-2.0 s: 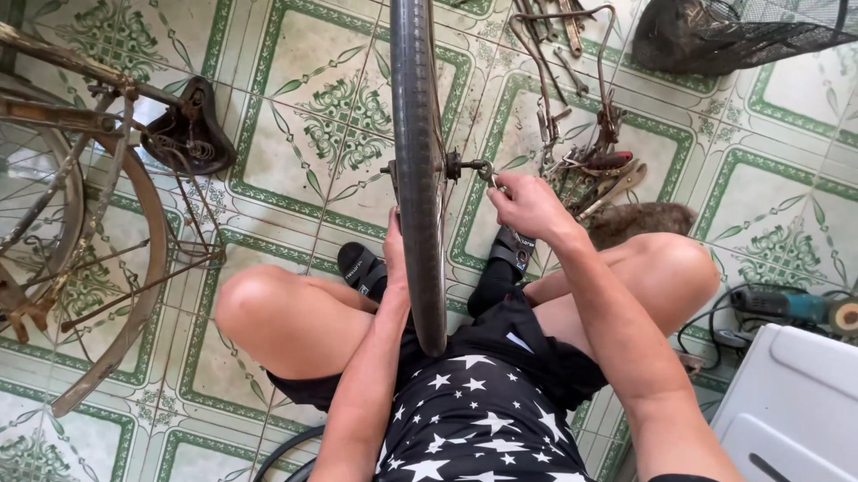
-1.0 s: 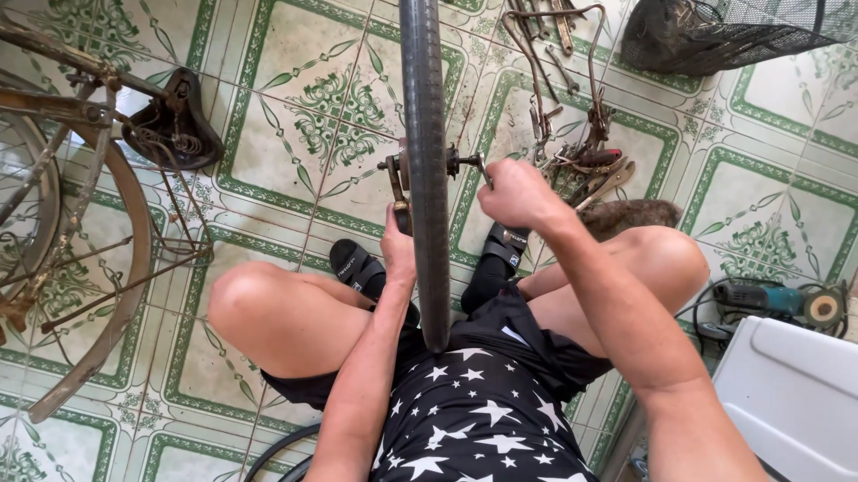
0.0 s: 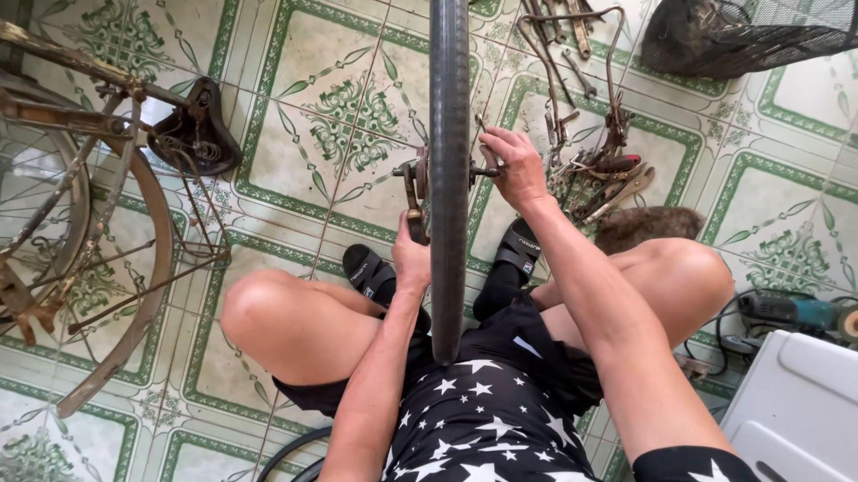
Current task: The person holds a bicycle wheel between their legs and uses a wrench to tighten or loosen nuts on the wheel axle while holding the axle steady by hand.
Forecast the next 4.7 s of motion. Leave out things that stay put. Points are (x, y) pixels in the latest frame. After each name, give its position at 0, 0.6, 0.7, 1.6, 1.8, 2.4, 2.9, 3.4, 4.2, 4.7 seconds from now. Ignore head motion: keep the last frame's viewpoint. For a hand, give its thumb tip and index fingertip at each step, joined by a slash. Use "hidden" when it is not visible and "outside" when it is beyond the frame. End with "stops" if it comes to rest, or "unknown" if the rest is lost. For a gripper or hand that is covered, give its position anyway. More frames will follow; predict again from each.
bicycle wheel: (449, 170) (434, 165) (434, 164) (431, 169) (431, 169) (440, 175) (430, 165) (419, 164) (422, 167) (434, 175)
silver combination wrench: (488, 145) (527, 203) (526, 204) (494, 202) (480, 201) (503, 170) (516, 212) (504, 205) (487, 201) (494, 141)
left hand: (440, 223)/(421, 214) (434, 224)/(415, 206) (437, 224)/(411, 203) (434, 226)/(401, 206) (431, 227)/(407, 208) (436, 232)/(411, 213) (430, 221)/(412, 205) (408, 217)/(418, 207) (416, 218)/(421, 205) (431, 230)/(420, 219)
right hand: (485, 151)/(484, 138) (518, 194)/(516, 195) (519, 198)/(517, 195) (486, 209)/(489, 208) (469, 206)/(464, 202) (496, 172)/(498, 167) (509, 207)/(512, 201) (496, 208)/(500, 208) (480, 198)/(476, 188) (496, 151)/(487, 142)

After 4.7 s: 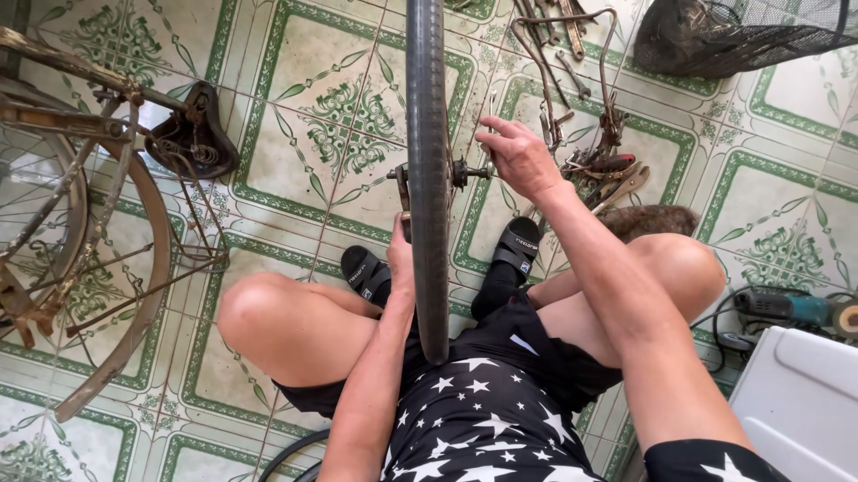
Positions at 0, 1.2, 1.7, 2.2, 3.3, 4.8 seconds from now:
bicycle wheel: (430, 173) (423, 163) (410, 176) (411, 161) (440, 166) (402, 166)
silver combination wrench: (488, 137) (489, 193) (469, 196) (501, 145) (509, 193) (487, 154)
left hand: (429, 227)/(417, 217) (424, 221)/(408, 206) (424, 237)/(410, 233) (427, 232)/(419, 231) (440, 221)/(415, 210) (411, 237)/(419, 228)
right hand: (491, 147)/(481, 138) (474, 207)/(482, 185) (464, 201)/(461, 186) (499, 151)/(499, 145) (504, 190)/(512, 201) (490, 159)/(486, 146)

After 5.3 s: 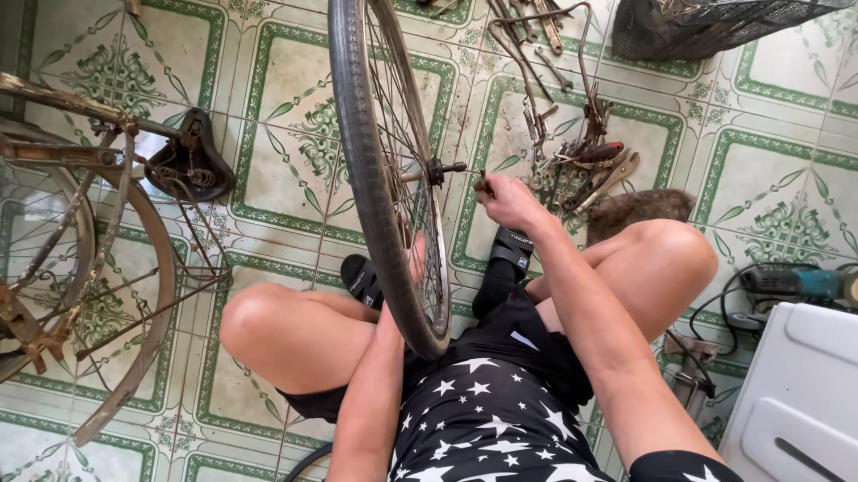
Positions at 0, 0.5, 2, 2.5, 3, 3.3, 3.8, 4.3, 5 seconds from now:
bicycle wheel: (394, 173) (394, 176) (402, 171) (391, 178) (401, 175) (396, 172) (406, 174) (415, 174) (393, 177)
silver combination wrench: (483, 187) (471, 171) (479, 197) (465, 146) (489, 207) (489, 223) (483, 199) (480, 207) (456, 139)
left hand: (408, 241)/(415, 234) (423, 243)/(409, 229) (421, 241)/(417, 250) (413, 255)/(411, 249) (417, 245)/(414, 246) (419, 239)/(411, 250) (405, 225)/(411, 223) (422, 230)/(398, 216) (411, 236)/(400, 226)
right hand: (480, 196)/(480, 191) (470, 175)/(458, 166) (471, 196)/(471, 184) (461, 159)/(452, 146) (484, 194)/(482, 190) (483, 210)/(478, 202) (475, 196)/(480, 200) (471, 196)/(474, 199) (464, 133)/(454, 119)

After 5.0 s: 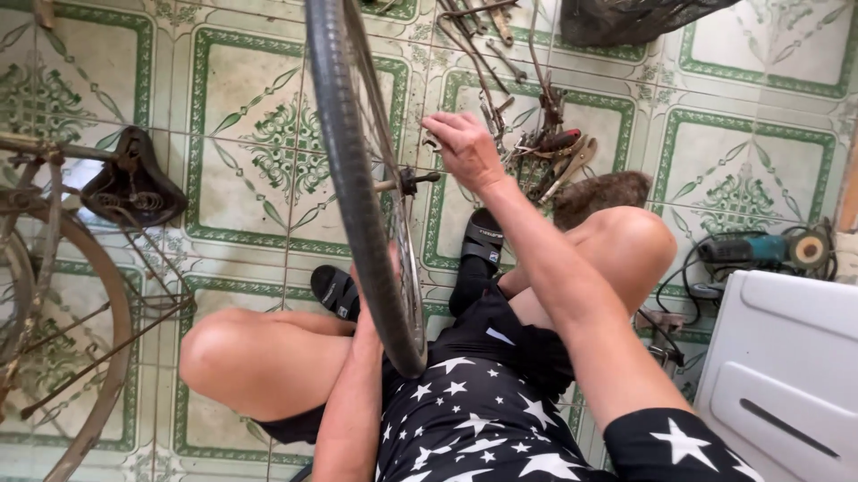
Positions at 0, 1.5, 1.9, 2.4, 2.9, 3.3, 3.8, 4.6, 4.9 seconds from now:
silver combination wrench: (433, 142) (453, 185) (452, 160) (482, 189) (463, 206) (440, 211) (441, 174) (467, 217) (460, 224)
left hand: (392, 242)/(381, 232) (404, 248)/(387, 232) (395, 257)/(388, 249) (400, 246)/(390, 245) (391, 235)/(392, 242) (378, 239)/(383, 242) (401, 250)/(392, 260) (390, 257)/(395, 249) (392, 254)/(397, 244)
right hand: (441, 136)/(430, 122) (446, 191)/(447, 188) (445, 149)/(436, 140) (468, 186)/(477, 182) (446, 201)/(450, 183) (434, 212)/(427, 188) (435, 176)/(428, 162) (458, 217)/(452, 213) (452, 220)/(443, 215)

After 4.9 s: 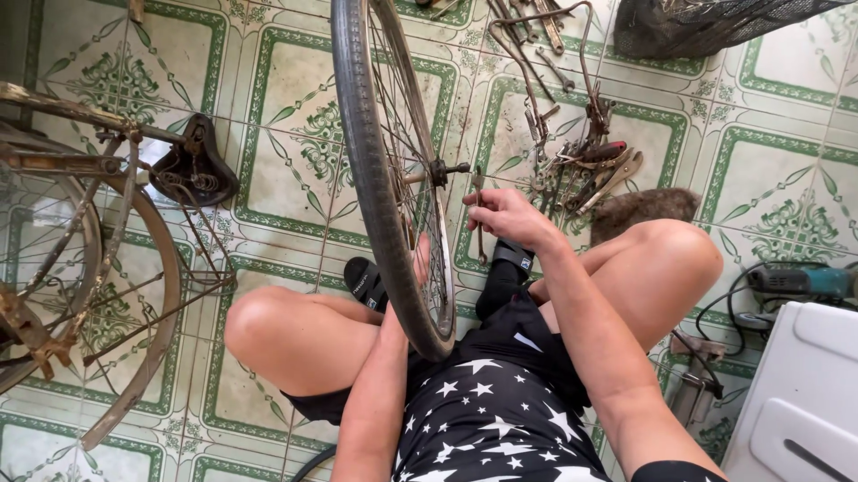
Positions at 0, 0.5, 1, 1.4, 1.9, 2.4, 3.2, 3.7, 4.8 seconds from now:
silver combination wrench: (480, 216) (493, 203) (483, 207) (473, 193) (475, 168) (486, 214) (478, 185) (473, 173) (491, 142)
left hand: (414, 244)/(419, 234) (417, 235)/(412, 240) (400, 221)/(415, 216) (413, 239)/(414, 236) (420, 249)/(413, 239) (420, 241)/(414, 243) (420, 246)/(410, 237) (422, 247)/(411, 236) (424, 241)/(411, 228)
right hand: (472, 211)/(464, 206) (480, 198)/(487, 199) (472, 197)/(479, 196) (467, 193)/(467, 176) (478, 165)/(470, 149) (479, 207)/(481, 199) (476, 196)/(477, 191) (465, 179)/(462, 172) (489, 135)/(485, 129)

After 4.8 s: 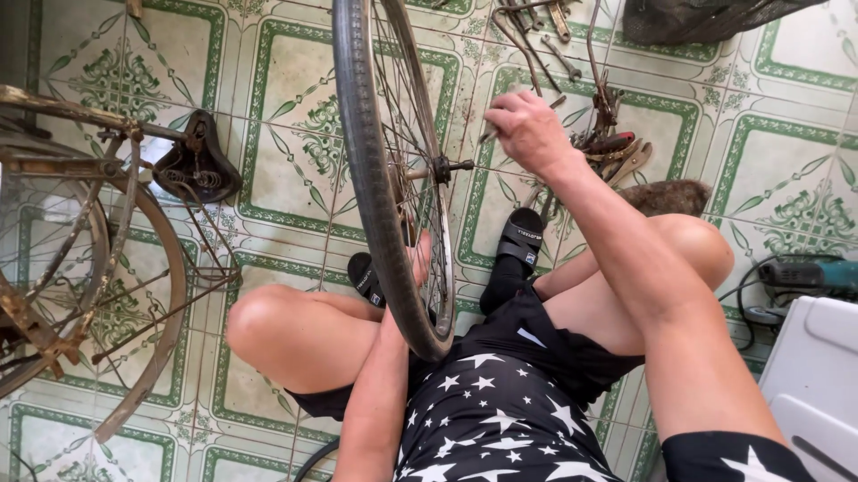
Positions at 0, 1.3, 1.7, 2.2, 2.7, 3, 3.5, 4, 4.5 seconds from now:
bicycle wheel: (397, 171) (415, 158) (404, 165) (399, 171) (413, 164) (426, 165) (432, 164) (432, 175) (416, 168)
silver combination wrench: (493, 133) (487, 189) (470, 138) (502, 165) (493, 191) (496, 193) (485, 196) (481, 153) (516, 153)
left hand: (424, 234)/(411, 221) (425, 218)/(421, 214) (425, 230)/(414, 226) (430, 232)/(419, 228) (424, 220)/(415, 214) (433, 219)/(408, 207) (434, 218)/(412, 212) (436, 229)/(413, 217) (424, 224)/(409, 211)
right hand: (491, 125)/(486, 120) (476, 190)/(477, 172) (474, 145)/(459, 127) (494, 166)/(498, 160) (480, 186)/(488, 180) (480, 185)/(488, 181) (477, 194)/(473, 175) (490, 154)/(473, 142) (506, 154)/(507, 146)

